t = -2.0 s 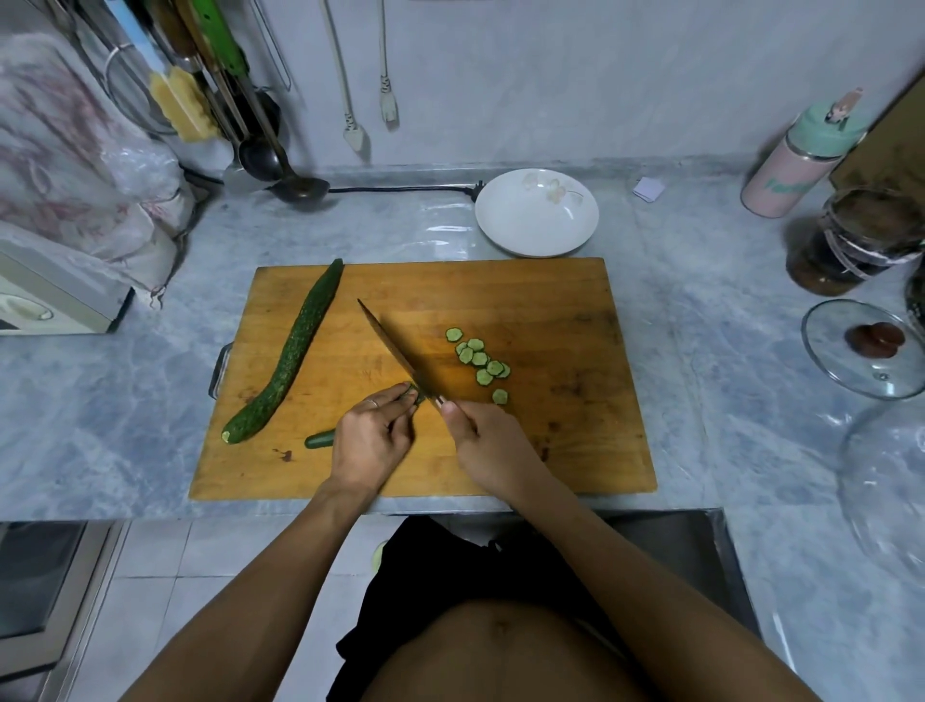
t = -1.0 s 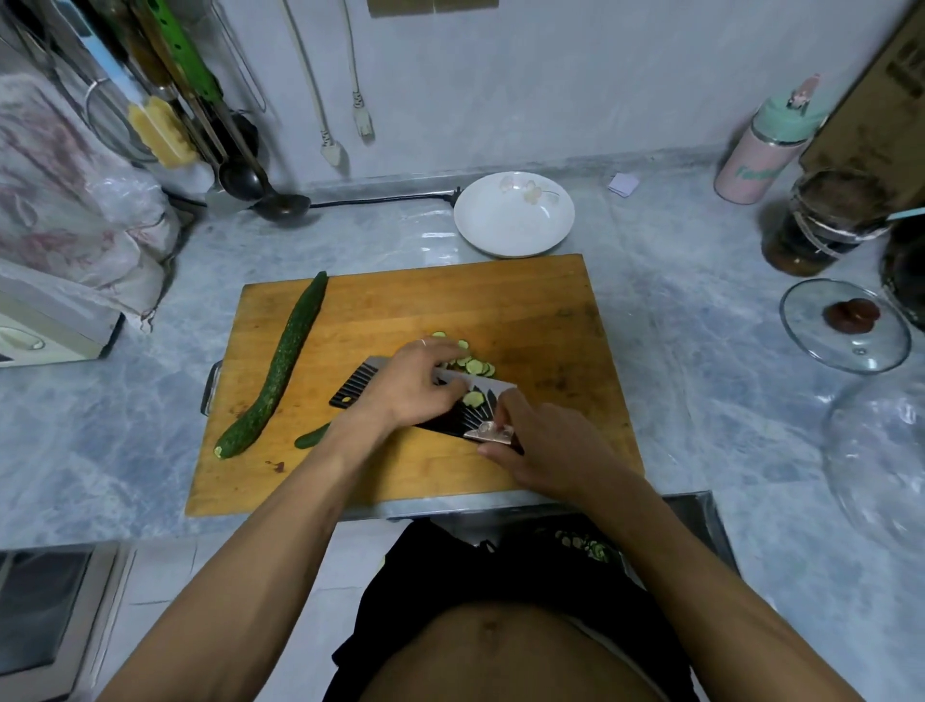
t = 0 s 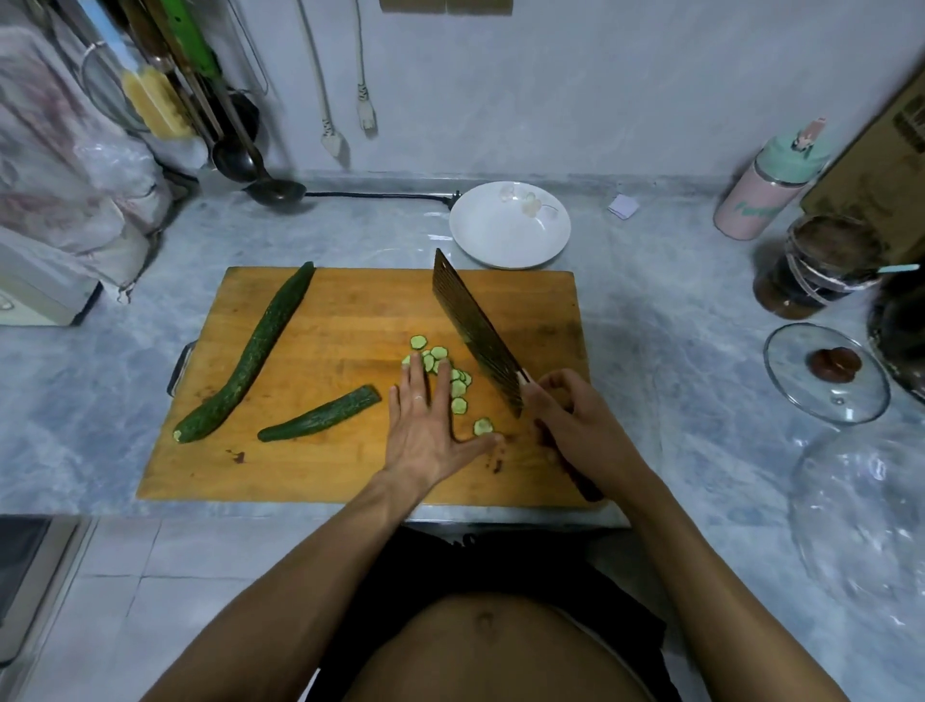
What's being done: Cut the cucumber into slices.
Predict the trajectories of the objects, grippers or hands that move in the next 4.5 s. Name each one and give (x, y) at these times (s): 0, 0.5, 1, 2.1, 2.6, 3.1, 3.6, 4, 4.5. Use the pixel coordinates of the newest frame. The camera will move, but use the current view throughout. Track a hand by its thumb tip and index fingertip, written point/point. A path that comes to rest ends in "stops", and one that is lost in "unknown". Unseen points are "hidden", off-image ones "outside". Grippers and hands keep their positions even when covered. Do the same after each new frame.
kitchen cleaver: (488, 344) (495, 356) (467, 357) (440, 370) (444, 380) (445, 375) (430, 373) (444, 381) (442, 377)
short cut cucumber: (322, 417) (322, 417) (325, 413) (386, 420) (384, 429) stops
pile of cucumber slices: (441, 373) (445, 342) (462, 340) stops
left hand: (500, 432)/(442, 356) (469, 349)/(429, 296) (369, 411)/(356, 381) (421, 405)/(419, 397) (421, 414)/(421, 398) (418, 418)/(419, 397) stops
right hand: (526, 378)/(529, 393) (538, 384)/(541, 398) (506, 380)/(499, 408) (490, 405)/(503, 440) (489, 420)/(505, 455) (488, 410)/(507, 446) (475, 406)/(480, 436) (492, 420)/(508, 454) (489, 406)/(506, 448)

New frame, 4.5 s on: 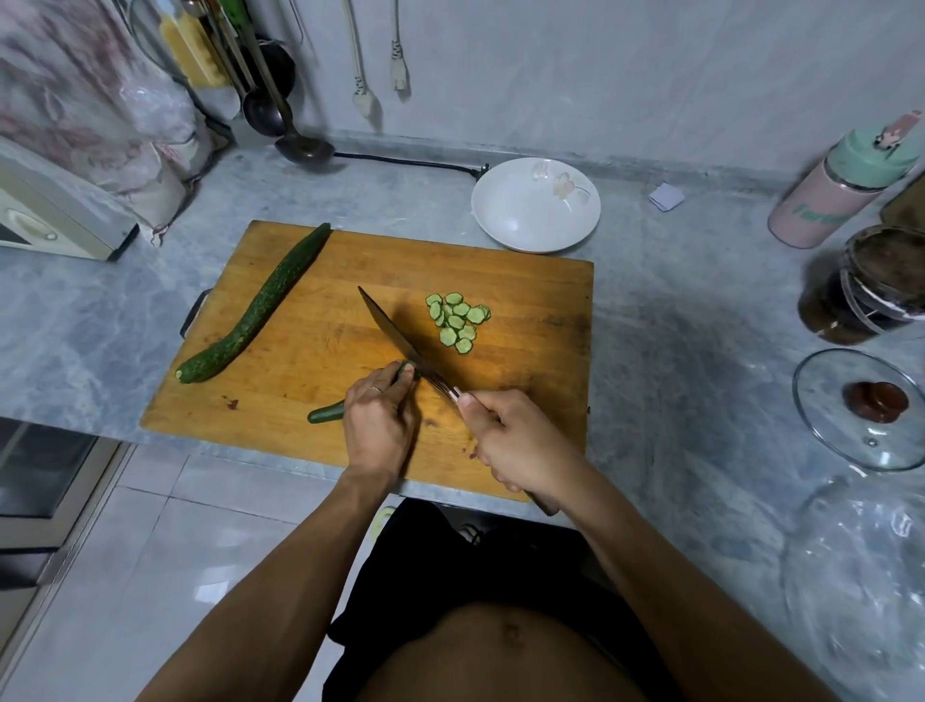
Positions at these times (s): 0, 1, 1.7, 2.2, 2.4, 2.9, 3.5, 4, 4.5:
kitchen cleaver: (415, 355) (411, 360) (404, 352) (404, 352) (422, 350) (398, 361) (393, 346) (399, 347) (407, 348)
right hand: (459, 391)/(469, 435) (458, 400)/(472, 445) (446, 386)/(455, 427) (447, 392)/(463, 431) (464, 389)/(482, 427) (449, 401)/(450, 448) (439, 383)/(444, 421) (451, 382)/(464, 424) (460, 381)/(480, 423)

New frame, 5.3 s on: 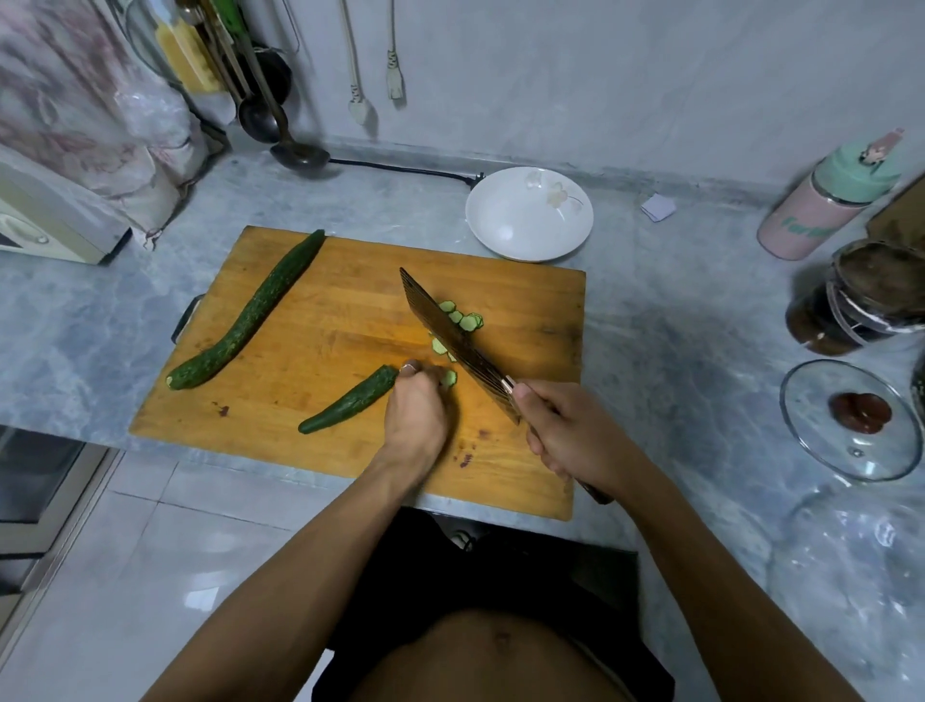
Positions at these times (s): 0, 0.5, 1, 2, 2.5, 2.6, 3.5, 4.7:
kitchen cleaver: (462, 347) (454, 343) (453, 378) (378, 375) (370, 363) (366, 360) (380, 365) (374, 367)
left hand: (424, 387)/(436, 373) (373, 329)/(386, 309) (435, 342)/(454, 331) (381, 399)/(387, 383) (383, 394)/(387, 383) (383, 396)/(388, 386) (384, 394)/(383, 378) (382, 395)/(388, 384)
right hand: (517, 383)/(527, 429) (501, 393)/(506, 375) (477, 410)/(491, 380) (431, 414)/(430, 446) (418, 402)/(424, 434) (413, 398)/(418, 423) (433, 403)/(425, 429) (425, 407)/(422, 434)

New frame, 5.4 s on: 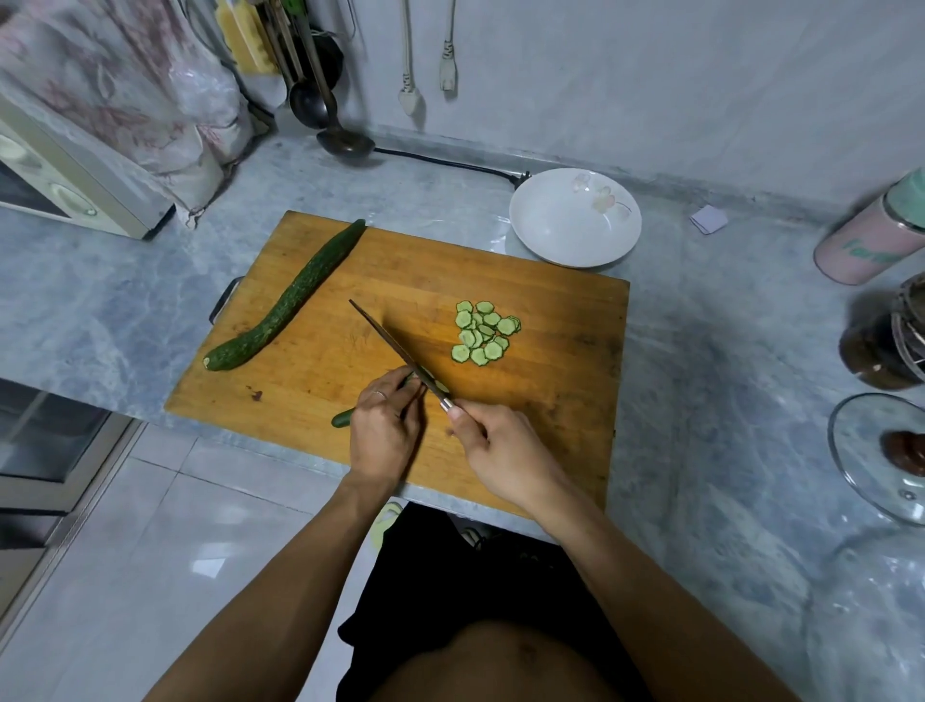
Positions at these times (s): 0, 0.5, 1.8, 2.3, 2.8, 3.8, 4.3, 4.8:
kitchen cleaver: (406, 359) (429, 361) (421, 352) (409, 367) (403, 362) (411, 376) (407, 370) (397, 355)
right hand: (452, 404)/(441, 423) (476, 397)/(490, 442) (467, 389)/(468, 426) (465, 409)/(461, 433) (451, 402)/(448, 428) (466, 420)/(466, 448) (460, 414)/(450, 436) (438, 397)/(440, 435)

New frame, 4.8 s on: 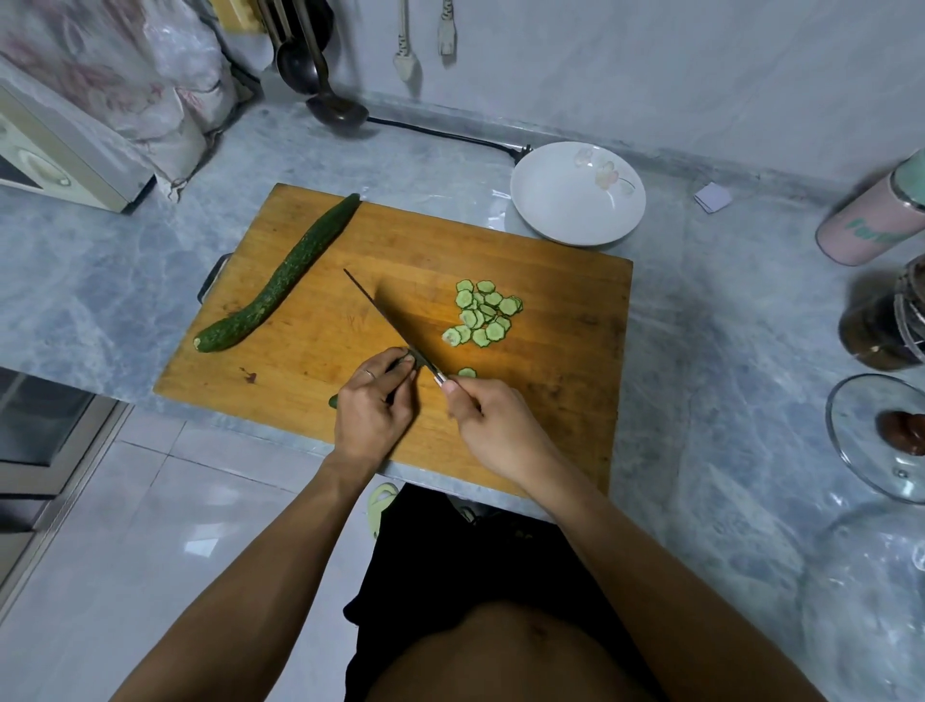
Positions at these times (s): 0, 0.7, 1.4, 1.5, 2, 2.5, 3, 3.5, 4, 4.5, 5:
kitchen cleaver: (400, 336) (410, 351) (406, 353) (404, 350) (416, 345) (409, 360) (396, 349) (430, 332) (435, 375) (464, 381) (520, 322)
left hand: (405, 377)/(410, 366) (406, 380)/(410, 364) (403, 385)/(414, 374) (404, 388)/(416, 374) (402, 387)/(409, 368) (408, 392)/(416, 380) (412, 396)/(421, 384) (401, 378)/(403, 359) (478, 378)/(490, 368) (443, 323)/(475, 312) (460, 373)/(400, 306)
right hand: (443, 379)/(445, 417) (459, 392)/(457, 441) (448, 398)/(455, 438) (444, 396)/(445, 429) (463, 389)/(466, 432) (458, 408)/(474, 453) (439, 397)/(431, 415) (478, 377)/(474, 403) (491, 421)/(514, 388) (493, 424)/(515, 399) (558, 373)/(557, 380)

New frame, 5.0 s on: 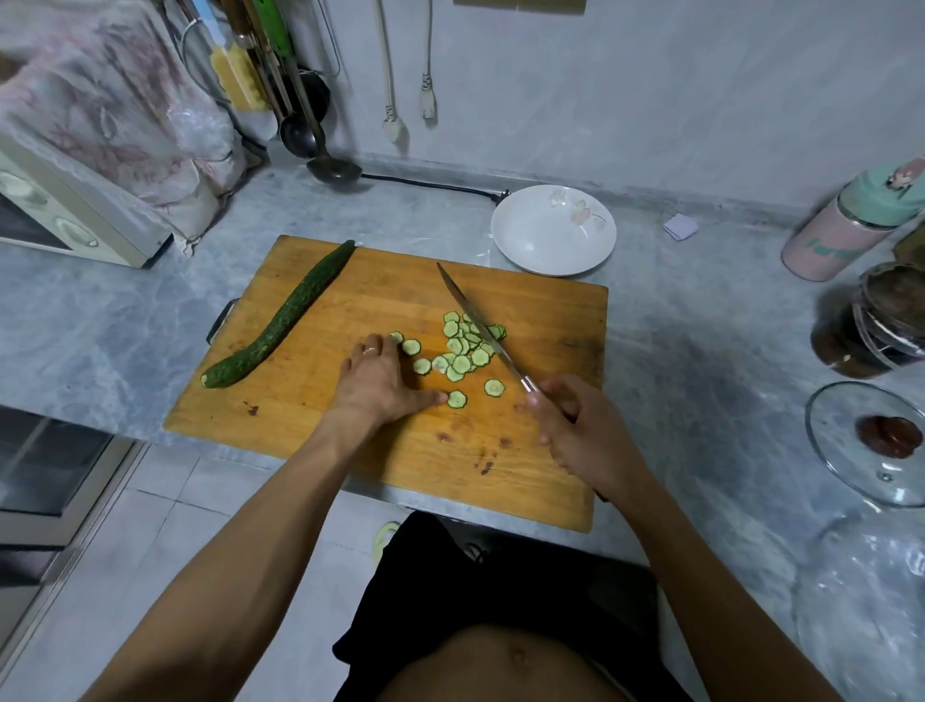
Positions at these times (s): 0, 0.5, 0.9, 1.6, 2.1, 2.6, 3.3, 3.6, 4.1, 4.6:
kitchen cleaver: (494, 343) (509, 337) (511, 336) (486, 352) (402, 382) (382, 395) (385, 388) (382, 380) (400, 374) (383, 393)
left hand: (446, 396)/(390, 337) (464, 410)/(445, 340) (480, 382)/(452, 330) (407, 395)/(401, 380) (396, 408)/(396, 399) (398, 415)/(400, 402) (398, 413)/(396, 402) (398, 416)/(399, 404) (395, 414)/(394, 400) (395, 420)/(401, 409)
right hand: (531, 388)/(533, 396) (545, 386)/(546, 392) (548, 390)/(548, 392) (528, 400)/(521, 412) (454, 425)/(455, 466) (440, 436)/(468, 473) (437, 424)/(468, 461) (429, 417)/(460, 452) (446, 406)/(446, 452) (440, 427)/(467, 467)

